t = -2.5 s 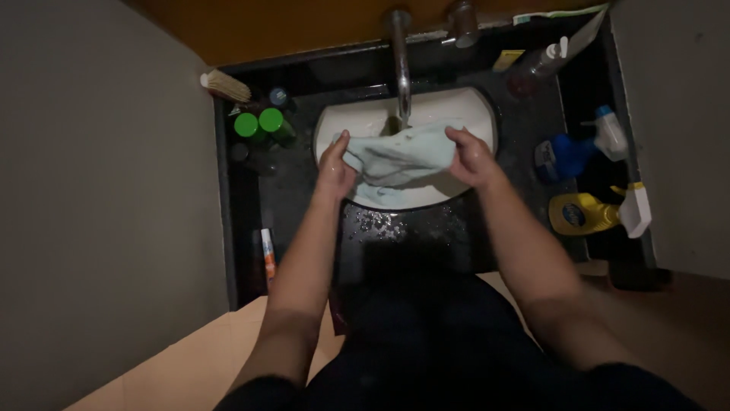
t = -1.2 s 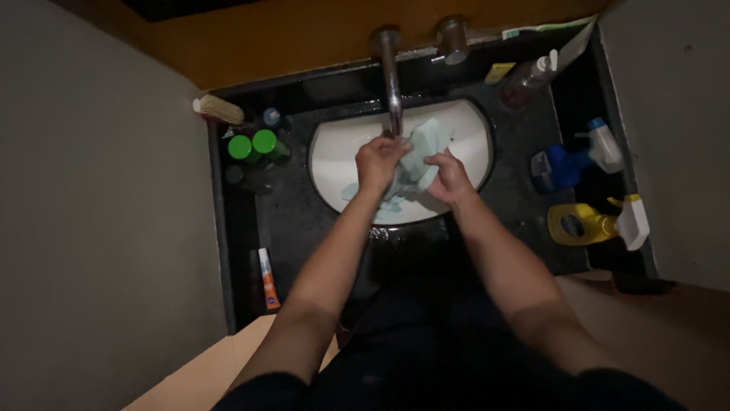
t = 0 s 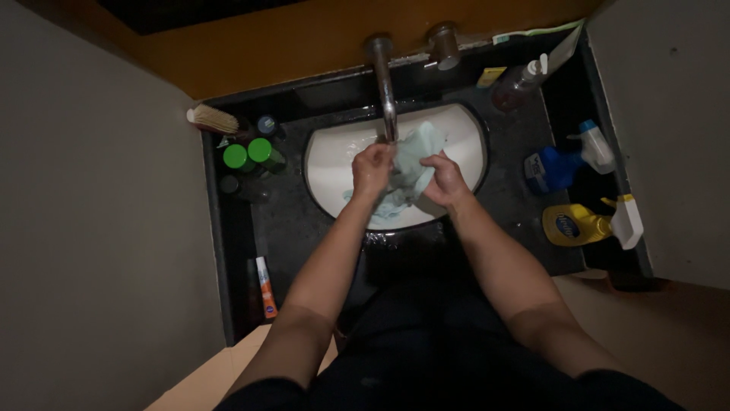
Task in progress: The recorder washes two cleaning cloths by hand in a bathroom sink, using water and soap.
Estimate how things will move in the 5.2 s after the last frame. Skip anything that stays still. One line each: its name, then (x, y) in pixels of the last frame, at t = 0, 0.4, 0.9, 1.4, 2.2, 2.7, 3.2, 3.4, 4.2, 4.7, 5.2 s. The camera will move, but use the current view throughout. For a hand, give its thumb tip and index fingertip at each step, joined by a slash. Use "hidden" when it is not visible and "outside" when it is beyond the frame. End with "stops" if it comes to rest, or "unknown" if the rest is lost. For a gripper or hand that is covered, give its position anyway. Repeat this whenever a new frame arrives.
light green cleaning cloth: (411, 167) (396, 166) (400, 189) (412, 188) (452, 206) (419, 174) (391, 163) (371, 151) (292, 107) (309, 119) (315, 143)
left hand: (391, 150)/(391, 151) (370, 152)/(396, 160) (392, 150)/(408, 146) (384, 147)/(395, 145) (384, 143)/(393, 156) (322, 127)/(347, 121) (342, 143)/(327, 122) (326, 129)/(309, 108) (189, 68)/(166, 50) (289, 94)/(271, 71) (276, 83)/(263, 69)
right hand: (423, 159)/(414, 138) (407, 143)/(397, 125) (399, 148)/(398, 150) (421, 209)/(428, 199) (489, 240)/(494, 229) (440, 193)/(429, 182) (416, 173)/(419, 170) (389, 172)/(394, 165) (381, 177)/(384, 164) (361, 186)/(360, 152) (380, 166)/(380, 154)

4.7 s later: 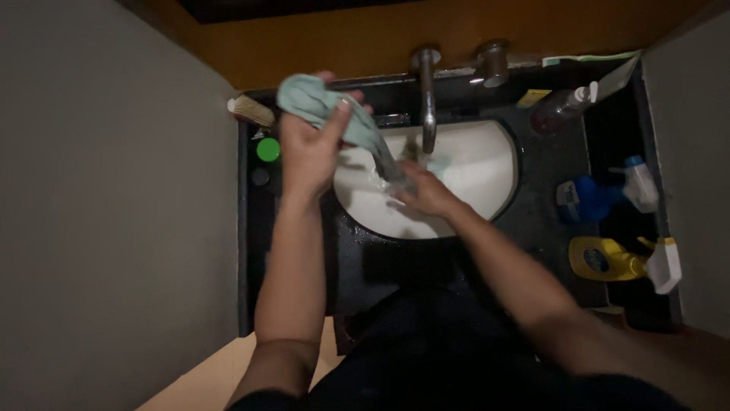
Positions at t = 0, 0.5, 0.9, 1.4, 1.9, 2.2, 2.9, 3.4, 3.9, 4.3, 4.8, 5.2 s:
light green cleaning cloth: (356, 126) (359, 150) (375, 152) (426, 193) (424, 176) (420, 184) (419, 194) (416, 182) (420, 180) (409, 174) (405, 156) (420, 153)
left hand: (346, 103)/(331, 78) (333, 89)/(321, 74) (332, 91)/(327, 79) (383, 160)/(444, 176) (407, 158)/(415, 156) (373, 162)/(409, 162) (398, 180)/(417, 174) (389, 165)/(416, 159) (400, 165)/(427, 159) (400, 177)/(426, 176) (383, 150)/(439, 147) (384, 150)/(421, 173)
right hand: (394, 195)/(397, 162) (418, 180)/(420, 168) (425, 177)/(424, 167) (432, 161)/(435, 153) (454, 156)/(461, 153) (469, 155)/(476, 149) (601, 84)/(592, 90) (593, 84)/(577, 100) (541, 111)/(509, 118) (406, 180)/(422, 125) (401, 188)/(417, 117) (412, 165)/(444, 89)

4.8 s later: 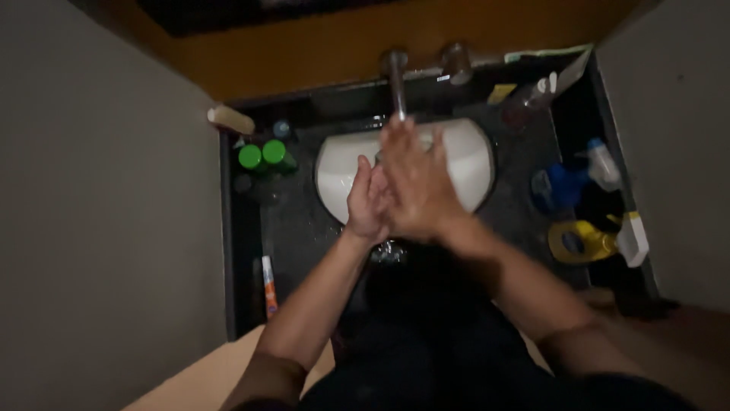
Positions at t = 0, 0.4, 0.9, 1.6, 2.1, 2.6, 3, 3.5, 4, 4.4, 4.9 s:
light green cleaning cloth: (381, 159) (396, 156) (403, 162) (403, 160) (417, 148) (422, 152) (423, 151) (421, 136) (411, 157) (435, 152) (449, 153)
left hand: (360, 155)/(412, 148) (361, 155)/(398, 175) (345, 139)/(404, 139) (402, 138)/(401, 141) (413, 145)/(412, 134) (417, 154)/(420, 140) (413, 152)/(418, 138) (391, 132)/(410, 125) (380, 137)/(392, 137) (392, 144)/(410, 146) (368, 207)/(409, 176)
right hand: (380, 190)/(389, 121) (389, 167)/(411, 93) (424, 113)/(433, 67) (422, 143)/(408, 153) (446, 121)/(428, 128) (454, 113)/(439, 122) (456, 110)/(442, 120) (452, 123)/(450, 115) (431, 185)/(430, 176) (499, 91)/(484, 97) (535, 55)/(506, 51)

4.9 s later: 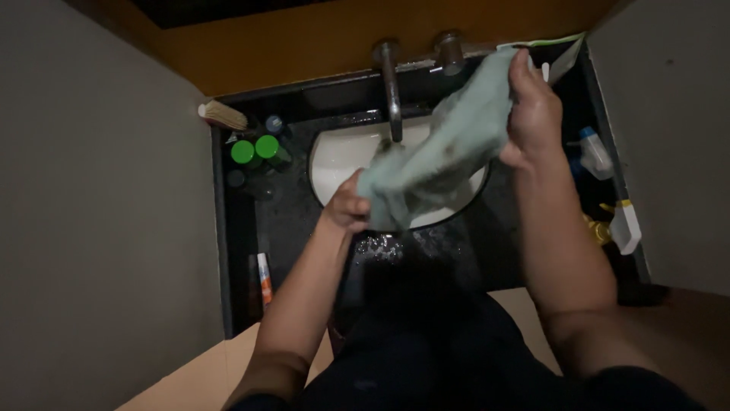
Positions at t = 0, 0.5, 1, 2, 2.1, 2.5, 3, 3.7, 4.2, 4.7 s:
light green cleaning cloth: (443, 151) (432, 139) (410, 141) (390, 170) (382, 189) (392, 210) (361, 193) (361, 202) (363, 196) (368, 193)
left hand: (363, 206)/(404, 175) (373, 135)/(399, 121) (361, 103)/(382, 114) (353, 175)/(352, 148) (347, 205)/(349, 176) (379, 237)/(394, 233) (362, 195)/(361, 189) (366, 192)/(365, 192) (365, 183)/(363, 182) (368, 179)/(372, 179)
right hand: (525, 52)/(495, 49) (500, 87)/(493, 86) (429, 156)/(433, 161) (448, 126)/(437, 133) (432, 154)/(422, 139) (404, 164)/(393, 159) (360, 202)/(367, 178) (372, 178)/(379, 191) (376, 163)/(377, 181) (379, 162)/(380, 184)

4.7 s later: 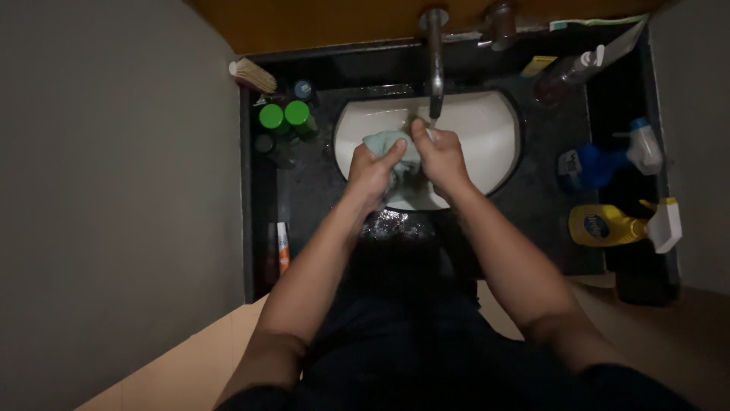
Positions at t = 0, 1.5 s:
light green cleaning cloth: (399, 158) (428, 139)
left hand: (403, 142)/(406, 143) (398, 127)/(410, 128)
right hand: (415, 124)/(413, 149) (446, 104)/(453, 86)

